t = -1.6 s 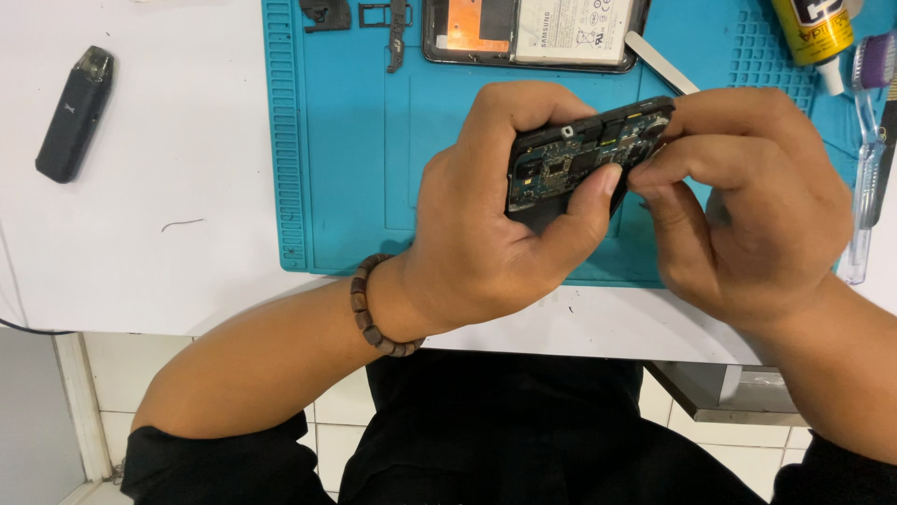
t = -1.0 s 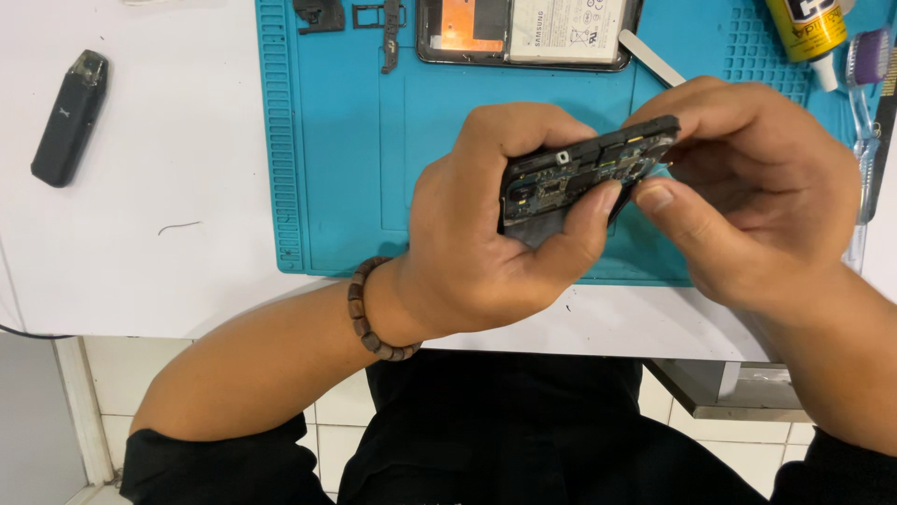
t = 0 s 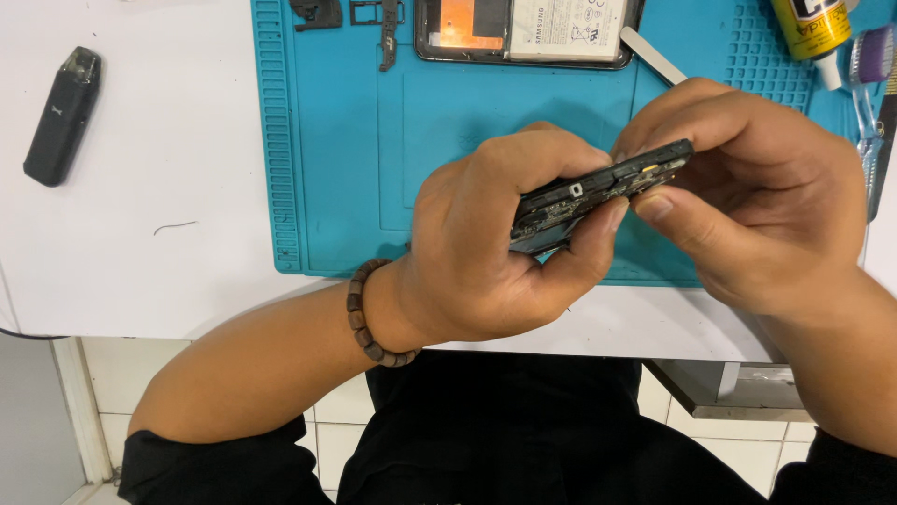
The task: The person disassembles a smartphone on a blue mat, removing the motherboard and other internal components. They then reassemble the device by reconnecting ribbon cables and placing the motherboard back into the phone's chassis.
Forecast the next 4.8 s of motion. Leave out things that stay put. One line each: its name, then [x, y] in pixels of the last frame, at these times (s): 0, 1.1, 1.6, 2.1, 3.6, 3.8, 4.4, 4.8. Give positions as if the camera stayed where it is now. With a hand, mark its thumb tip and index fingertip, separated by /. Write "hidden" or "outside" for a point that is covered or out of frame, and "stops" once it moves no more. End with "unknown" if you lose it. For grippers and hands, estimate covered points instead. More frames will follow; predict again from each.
left hand: [615, 206]/[588, 165] [622, 215]/[603, 180] [619, 215]/[601, 185] [607, 186]/[561, 142] [606, 202]/[562, 159] [600, 198]/[556, 152] [610, 203]/[569, 149] [609, 198]/[580, 121]
right hand: [643, 194]/[655, 160] [646, 199]/[652, 173] [650, 210]/[648, 181] [648, 174]/[663, 177] [654, 192]/[655, 186] [650, 195]/[647, 186] [637, 196]/[667, 142] [636, 184]/[661, 147]

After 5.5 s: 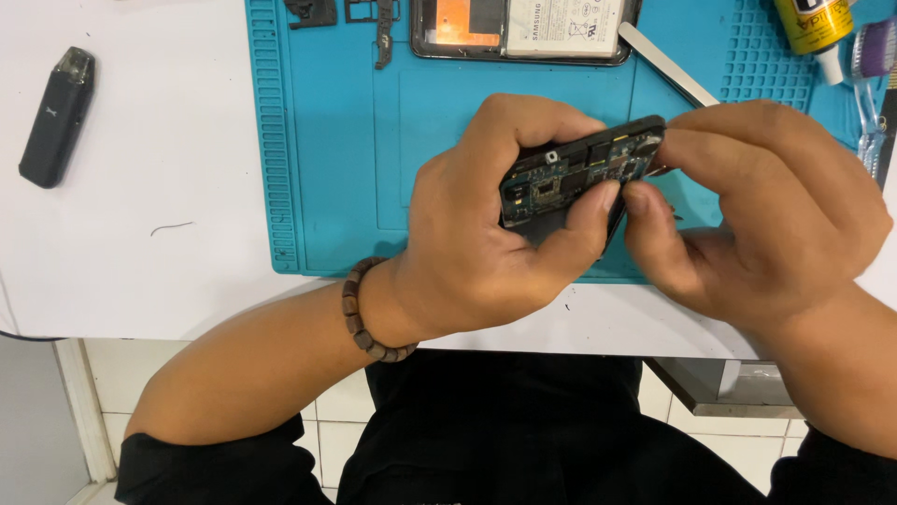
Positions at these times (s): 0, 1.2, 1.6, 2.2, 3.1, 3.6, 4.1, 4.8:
left hand: [607, 192]/[580, 135] [612, 181]/[591, 138] [601, 179]/[583, 115] [610, 199]/[595, 156] [613, 202]/[596, 166] [613, 200]/[594, 166] [608, 163]/[576, 120] [611, 183]/[566, 145]
right hand: [646, 183]/[667, 142] [686, 189]/[690, 214] [641, 182]/[650, 112] [640, 190]/[659, 159] [630, 191]/[657, 173] [628, 190]/[656, 175] [645, 160]/[704, 83] [662, 137]/[646, 157]

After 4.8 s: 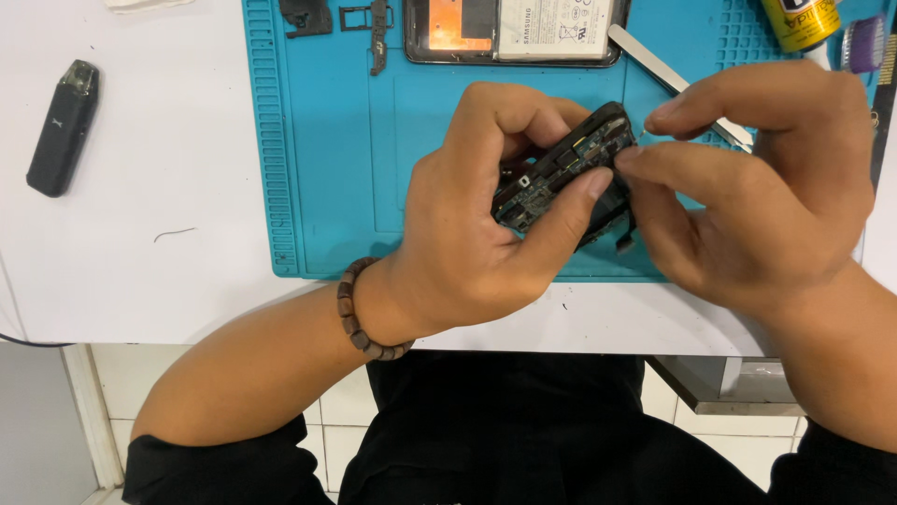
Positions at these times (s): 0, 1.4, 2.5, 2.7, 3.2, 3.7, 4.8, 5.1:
left hand: [595, 182]/[550, 146] [600, 185]/[568, 139] [592, 179]/[563, 133] [592, 178]/[564, 131] [595, 187]/[571, 145] [597, 195]/[576, 150] [598, 198]/[580, 159] [599, 198]/[578, 163]
right hand: [648, 136]/[633, 156] [638, 164]/[699, 99] [621, 159]/[645, 156] [620, 161]/[645, 155] [634, 159]/[656, 157] [648, 172]/[680, 160] [641, 166]/[682, 164] [644, 172]/[699, 151]

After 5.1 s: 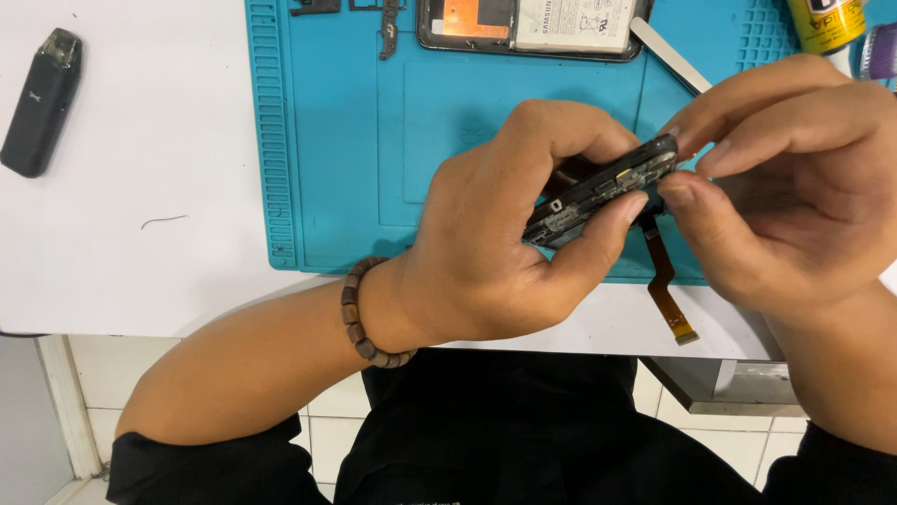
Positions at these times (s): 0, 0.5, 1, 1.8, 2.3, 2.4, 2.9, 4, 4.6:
left hand: [631, 198]/[613, 160] [627, 197]/[609, 153] [623, 197]/[608, 149] [636, 190]/[641, 145] [642, 191]/[653, 129] [638, 185]/[613, 85] [643, 177]/[630, 109] [622, 170]/[624, 118] [621, 165]/[628, 116]
right hand: [668, 171]/[728, 152] [668, 163]/[721, 150] [658, 173]/[716, 152] [680, 183]/[749, 131] [676, 186]/[738, 135] [679, 179]/[746, 129] [658, 189]/[735, 133] [651, 190]/[708, 168] [656, 150]/[659, 167]

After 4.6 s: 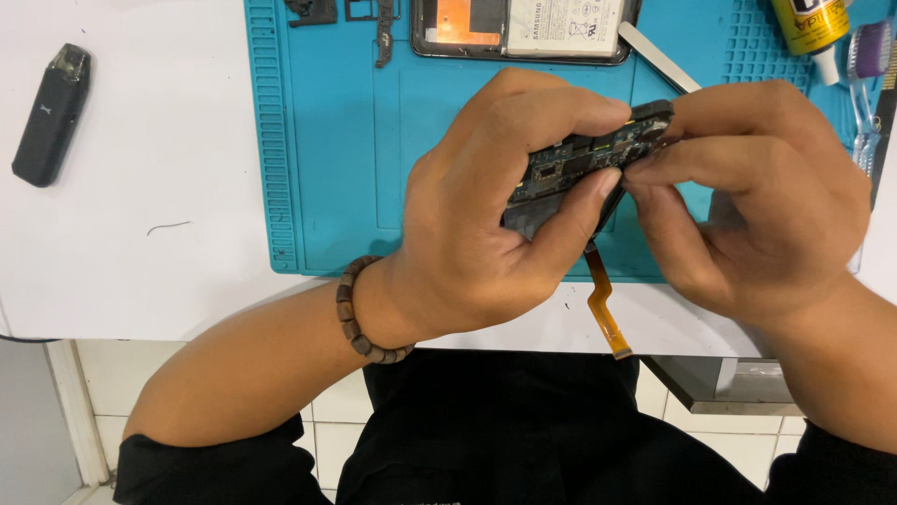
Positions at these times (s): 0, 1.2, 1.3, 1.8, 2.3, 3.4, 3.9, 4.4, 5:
left hand: [604, 166]/[607, 119] [604, 169]/[609, 121] [607, 169]/[611, 126] [604, 170]/[616, 127] [598, 173]/[616, 131] [608, 176]/[624, 148] [613, 187]/[628, 174] [608, 172]/[608, 122] [603, 168]/[606, 115]
right hand: [642, 151]/[645, 167] [652, 166]/[731, 115] [651, 168]/[727, 114] [637, 175]/[731, 113] [634, 182]/[730, 120] [650, 176]/[656, 146] [640, 189]/[659, 162] [650, 159]/[653, 168] [657, 163]/[652, 168]

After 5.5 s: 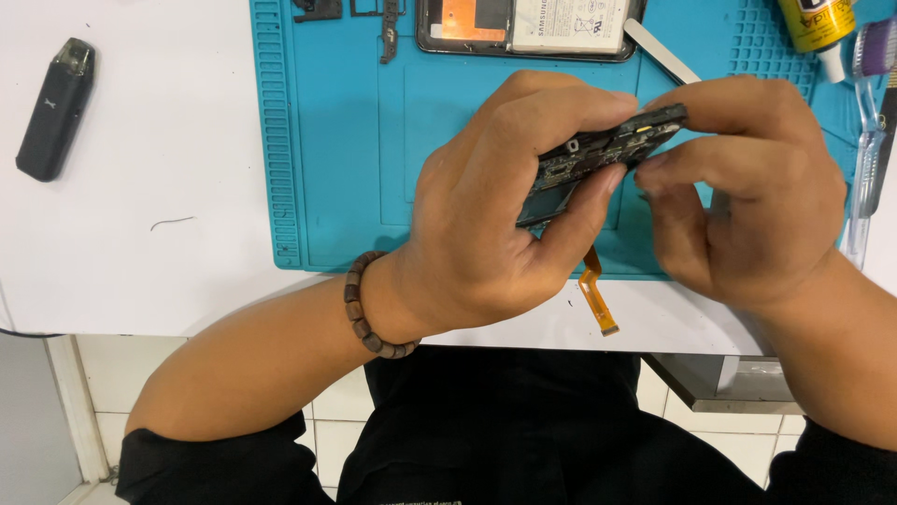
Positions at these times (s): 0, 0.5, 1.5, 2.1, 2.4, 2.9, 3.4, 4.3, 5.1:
right hand: [658, 161]/[658, 171] [653, 173]/[714, 98] [649, 165]/[687, 116] [659, 169]/[687, 125] [653, 169]/[685, 124] [647, 175]/[680, 129] [635, 155]/[655, 158] [653, 155]/[655, 160] [637, 185]/[726, 111]

